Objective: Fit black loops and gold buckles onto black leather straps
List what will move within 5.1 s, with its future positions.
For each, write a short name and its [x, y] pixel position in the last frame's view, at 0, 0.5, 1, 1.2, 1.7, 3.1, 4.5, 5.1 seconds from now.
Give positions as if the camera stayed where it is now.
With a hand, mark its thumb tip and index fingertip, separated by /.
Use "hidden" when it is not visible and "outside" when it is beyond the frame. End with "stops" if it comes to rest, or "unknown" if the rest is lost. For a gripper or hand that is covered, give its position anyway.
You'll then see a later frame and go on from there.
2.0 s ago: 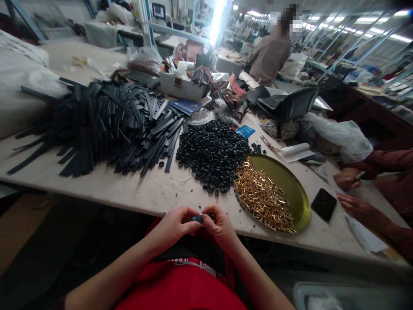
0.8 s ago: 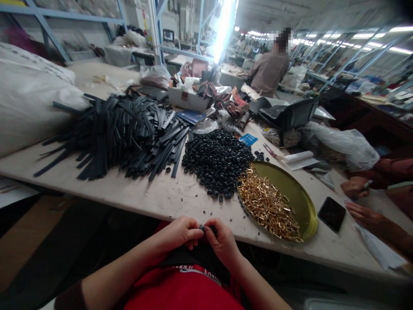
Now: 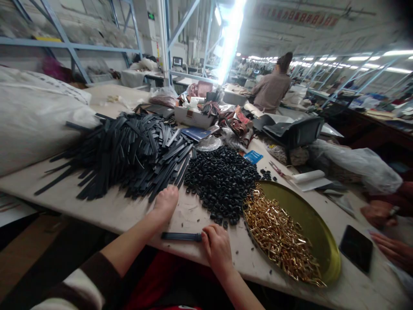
black leather strap: [181, 173] [197, 260] [189, 261] [189, 256] [193, 255] [201, 238] [216, 252] [213, 239]
small black loop: hidden hidden [217, 218] [218, 220] [222, 218] [219, 223] [216, 249] hidden
left hand: [173, 194]/[176, 194] [188, 265]/[194, 258] [205, 241]/[209, 240] [204, 239]/[207, 237] [204, 242]/[208, 243] [211, 233]/[210, 242] [217, 254]/[220, 244] [214, 240]/[212, 247]
right hand: [206, 235]/[203, 233] [218, 239]/[217, 242] [221, 221]/[220, 217] [221, 225]/[219, 222] [226, 222]/[223, 224] [218, 227]/[222, 231] [217, 249]/[219, 242] [251, 216]/[251, 221]

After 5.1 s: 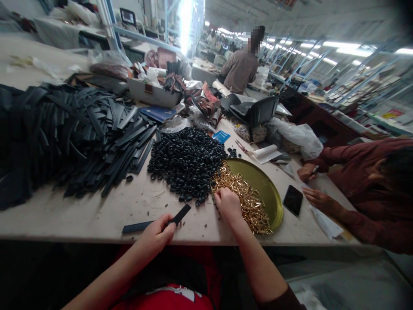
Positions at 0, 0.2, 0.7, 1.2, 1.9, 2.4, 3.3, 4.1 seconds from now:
black leather strap: [173, 223] [172, 221] [163, 232] [163, 238] [170, 236] [170, 245] [167, 226] [168, 239]
gold buckle: hidden [202, 201] [181, 229] [177, 225] [172, 232] hidden hidden hidden
small black loop: hidden hidden hidden hidden hidden hidden [190, 209] [176, 235]
left hand: [177, 223]/[175, 230] [182, 221]/[178, 229] [168, 234]/[172, 240] [168, 240]/[172, 246] [174, 234]/[171, 244] [175, 248]/[169, 246] [174, 224]/[177, 229] [174, 240]/[177, 245]
right hand: [215, 193]/[215, 197] [204, 204]/[204, 208] [179, 231]/[181, 223] [180, 226]/[182, 221] [176, 235]/[177, 237] [177, 248]/[175, 252] [193, 210]/[190, 210] [177, 234]/[178, 231]

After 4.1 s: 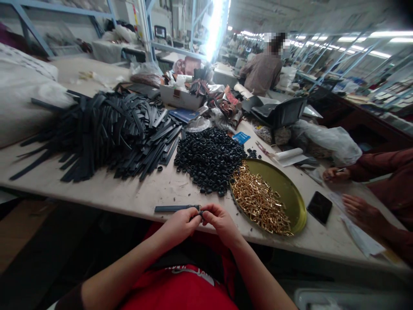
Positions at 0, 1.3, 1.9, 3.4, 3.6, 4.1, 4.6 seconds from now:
black leather strap: [196, 216] [195, 214] [195, 241] [172, 206] stops
black leather strap: hidden hidden hidden [167, 179] [185, 217] [176, 241] [188, 204]
left hand: [200, 218]/[202, 223] [200, 218]/[203, 209] [198, 252]/[205, 238] [160, 189]/[158, 193] [180, 227]/[180, 229] [191, 223]/[196, 217] [191, 203]/[197, 205]
right hand: [203, 212]/[202, 211] [203, 208]/[209, 209] [200, 242]/[197, 244] [197, 196]/[198, 186] [203, 195]/[201, 197] [212, 194]/[210, 193] [206, 194]/[208, 196]

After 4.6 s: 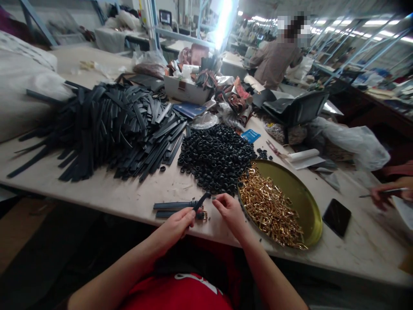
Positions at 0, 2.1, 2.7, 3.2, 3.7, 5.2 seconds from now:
black leather strap: [192, 213] hidden [198, 222] [195, 206] [201, 221] [204, 209]
right hand: [213, 201]/[215, 202] [329, 210]/[321, 201] [269, 201]/[265, 201] [237, 157]/[238, 140] [273, 197]/[269, 196] [222, 214]/[221, 220]

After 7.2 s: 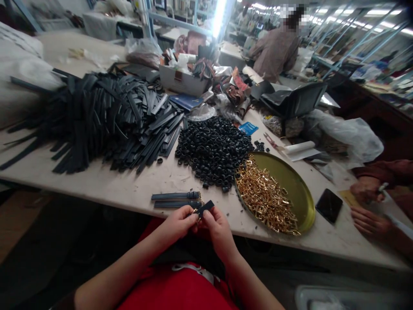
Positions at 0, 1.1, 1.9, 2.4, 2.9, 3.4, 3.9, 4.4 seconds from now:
black leather strap: [196, 214] [192, 222] [186, 204] [190, 204] [192, 208] [192, 203] [195, 211] [194, 214]
gold buckle: [197, 213] hidden [200, 204] hidden hidden hidden hidden hidden
small black loop: hidden hidden hidden [201, 199] [198, 205] [198, 199] [201, 207] [197, 214]
left hand: [201, 214]/[198, 221] [198, 223]/[192, 227] [186, 202]/[187, 206] [193, 204]/[193, 210] [193, 209]/[195, 217] [193, 205]/[194, 212] [197, 212]/[200, 219] [194, 218]/[198, 208]
right hand: [204, 211]/[201, 213] [201, 223]/[198, 228] [210, 189]/[207, 189] [201, 202]/[201, 196] [202, 205]/[196, 201] [199, 201]/[195, 191] [204, 208]/[199, 201] [202, 212]/[201, 212]

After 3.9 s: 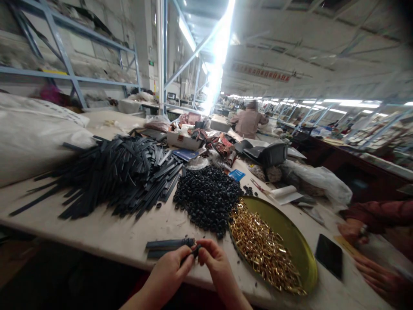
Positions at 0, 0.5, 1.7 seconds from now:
black leather strap: [191, 254] [190, 258] [192, 264]
small black loop: [197, 250] [193, 258] [197, 264]
left hand: [193, 254]/[195, 265] [190, 263]/[194, 251] [198, 270]/[203, 264]
right hand: [199, 250]/[195, 244] [198, 255]/[196, 257] [201, 257]/[200, 259]

